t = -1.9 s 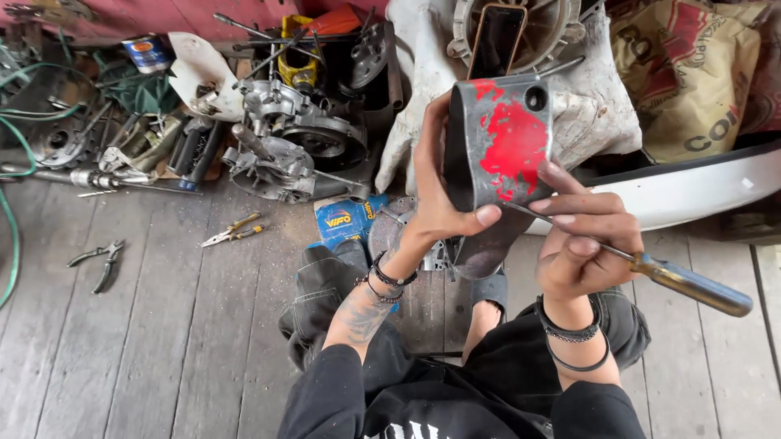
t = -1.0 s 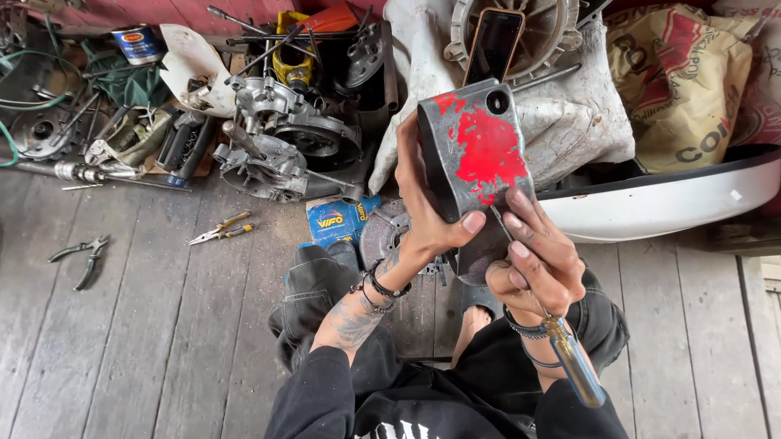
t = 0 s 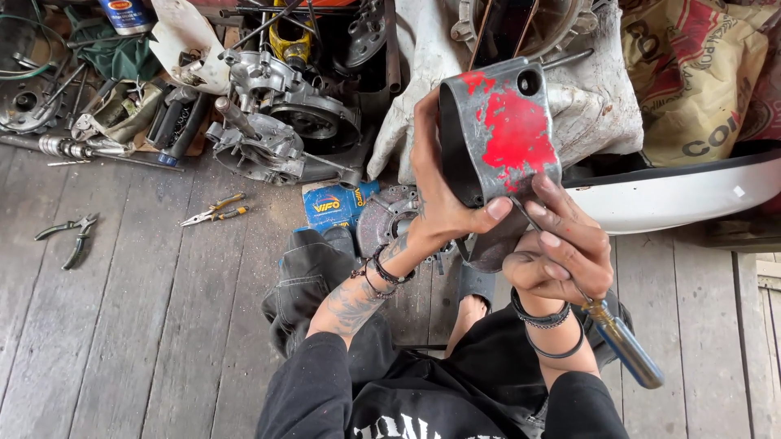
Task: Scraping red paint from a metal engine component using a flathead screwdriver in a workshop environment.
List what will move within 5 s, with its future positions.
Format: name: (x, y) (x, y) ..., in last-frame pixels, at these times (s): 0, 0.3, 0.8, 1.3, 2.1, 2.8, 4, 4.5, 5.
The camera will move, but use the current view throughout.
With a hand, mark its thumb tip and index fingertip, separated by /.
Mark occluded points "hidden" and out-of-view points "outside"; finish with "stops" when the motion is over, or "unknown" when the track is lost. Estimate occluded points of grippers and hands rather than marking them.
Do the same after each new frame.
flathead screwdriver with blue and amber handle: (591, 299) (572, 295) (577, 284) (576, 283) (607, 301) (614, 279) (614, 277) (612, 268) (582, 299)
left hand: (511, 201)/(452, 83) (510, 199)/(455, 92) (511, 193)/(469, 88) (509, 201)/(464, 91) (499, 218)/(466, 87) (495, 207)/(475, 86) (502, 213)/(483, 86) (501, 208)/(478, 86) (502, 194)/(480, 91)
right hand: (562, 276)/(548, 240) (551, 261)/(552, 236) (558, 250)/(553, 227) (558, 247)/(547, 223) (569, 260)/(556, 236) (570, 238)/(549, 222) (568, 241)/(547, 219) (569, 239)/(544, 222) (558, 267)/(545, 242)

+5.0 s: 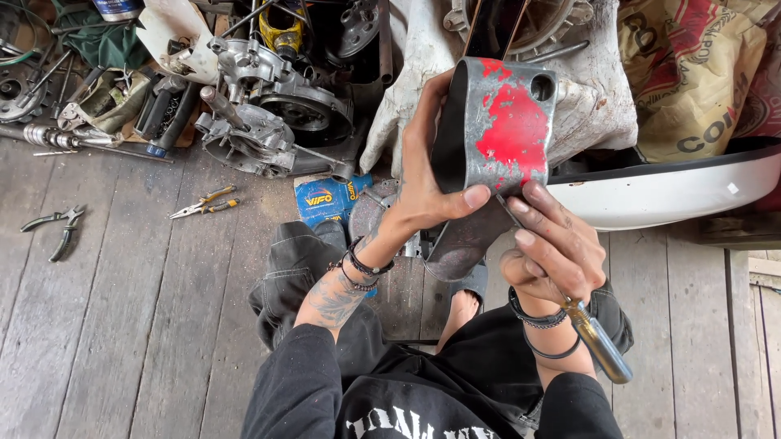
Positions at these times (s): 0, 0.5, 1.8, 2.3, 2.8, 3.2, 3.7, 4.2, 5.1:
metal engine cover with red paint: (491, 152) (494, 155) (490, 155) (491, 154) (487, 149) (486, 151) (483, 149) (474, 147) (506, 141)
flathead screwdriver with blue and amber handle: (567, 296) (563, 293) (578, 292) (574, 293) (572, 284) (596, 280) (582, 282) (598, 236) (563, 204)
left hand: (485, 187)/(465, 79) (491, 189)/(460, 81) (495, 192)/(462, 80) (491, 188)/(465, 80) (497, 184)/(454, 75) (489, 184)/(458, 78) (491, 187)/(454, 74) (464, 185)/(436, 65) (511, 220)/(482, 89)
right hand: (543, 263)/(531, 237) (542, 259)/(532, 234) (553, 257)/(532, 232) (546, 258)/(526, 235) (545, 241)/(534, 214) (553, 244)/(532, 225) (558, 249)/(541, 221) (594, 202)/(597, 174) (525, 214)/(557, 141)

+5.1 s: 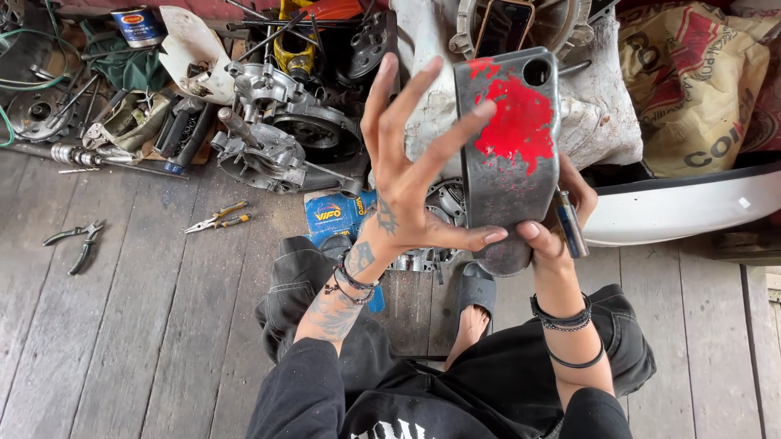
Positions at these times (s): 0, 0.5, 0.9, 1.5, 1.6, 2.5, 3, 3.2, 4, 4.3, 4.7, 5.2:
metal engine cover with red paint: (509, 156) (509, 159) (508, 158) (513, 155) (517, 155) (606, 136) (553, 133) (545, 134) (605, 142) (589, 143) (616, 136) (659, 152)
flathead screwdriver with blue and amber handle: (566, 217) (567, 219) (566, 221) (567, 220) (568, 220) (627, 216) (585, 209) (581, 209) (621, 211) (614, 212) (636, 209) (670, 224)
left hand: (512, 231)/(482, 108) (509, 215)/(502, 145) (506, 213)/(506, 157) (500, 224)/(522, 174) (504, 231)/(525, 177) (499, 187)/(496, 177) (494, 221)/(517, 160) (508, 247)/(547, 175) (547, 255)/(575, 205) (550, 224)/(579, 217) (553, 244)/(578, 238) (540, 225)/(544, 215)
right hand: (529, 227)/(559, 156) (528, 236)/(568, 172) (528, 237)/(565, 169) (529, 233)/(567, 167) (531, 232)/(565, 164) (601, 194)/(626, 173) (549, 194)/(585, 151) (551, 203)/(583, 160) (608, 191)/(621, 172) (601, 191)/(612, 172) (625, 176)/(618, 175) (667, 177)/(663, 157)

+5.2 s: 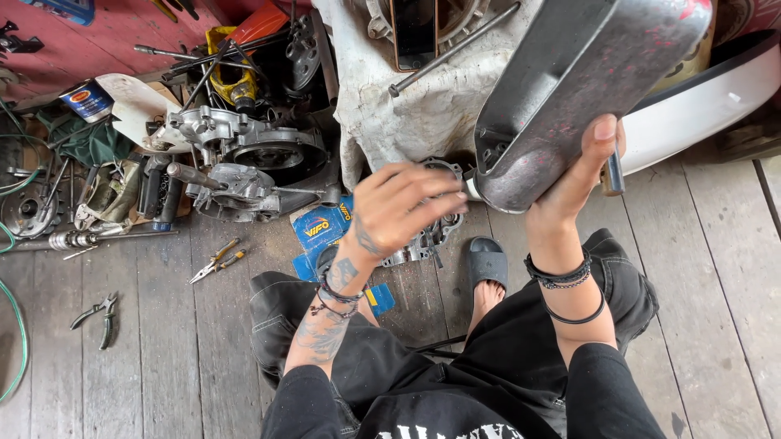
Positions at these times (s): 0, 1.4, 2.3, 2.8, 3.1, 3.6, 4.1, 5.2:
metal engine cover with red paint: (580, 91) (571, 96) (639, 116) (617, 115) (631, 118) (649, 131) (648, 152) (621, 122)
flathead screwdriver with blue and amber handle: (611, 165) (607, 154) (642, 197) (610, 201) (632, 199) (639, 219) (604, 249) (638, 191)
left hand: (466, 209)/(469, 196) (481, 191)/(474, 183) (507, 196)/(478, 185) (533, 214)/(478, 194) (532, 214)/(488, 192) (514, 211)/(495, 201) (505, 218)/(488, 198) (512, 210)/(491, 206)
right hand: (591, 118)/(589, 94) (587, 128)/(617, 86) (642, 181)/(672, 147) (590, 182)/(652, 152) (614, 182)/(673, 147) (621, 199)/(680, 165) (584, 193)/(622, 181) (636, 182)/(660, 142)

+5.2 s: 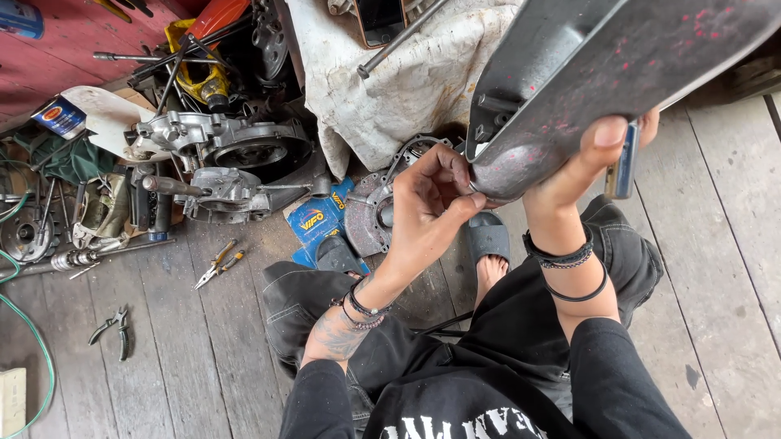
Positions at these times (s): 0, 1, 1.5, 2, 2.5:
metal engine cover with red paint: (598, 79) (518, 94) (392, 150) (431, 160) (431, 165)
flathead screwdriver with blue and amber handle: (622, 156) (574, 180) (629, 136) (608, 302) (598, 313)
left hand: (484, 193)/(461, 191) (471, 229)/(391, 82) (427, 236)/(329, 115) (456, 248)/(362, 126) (453, 255)/(346, 108)
right hand: (619, 147)/(644, 97) (533, 180)/(572, 126) (647, 137)/(639, 51) (557, 276)/(564, 251) (542, 295)/(538, 255)

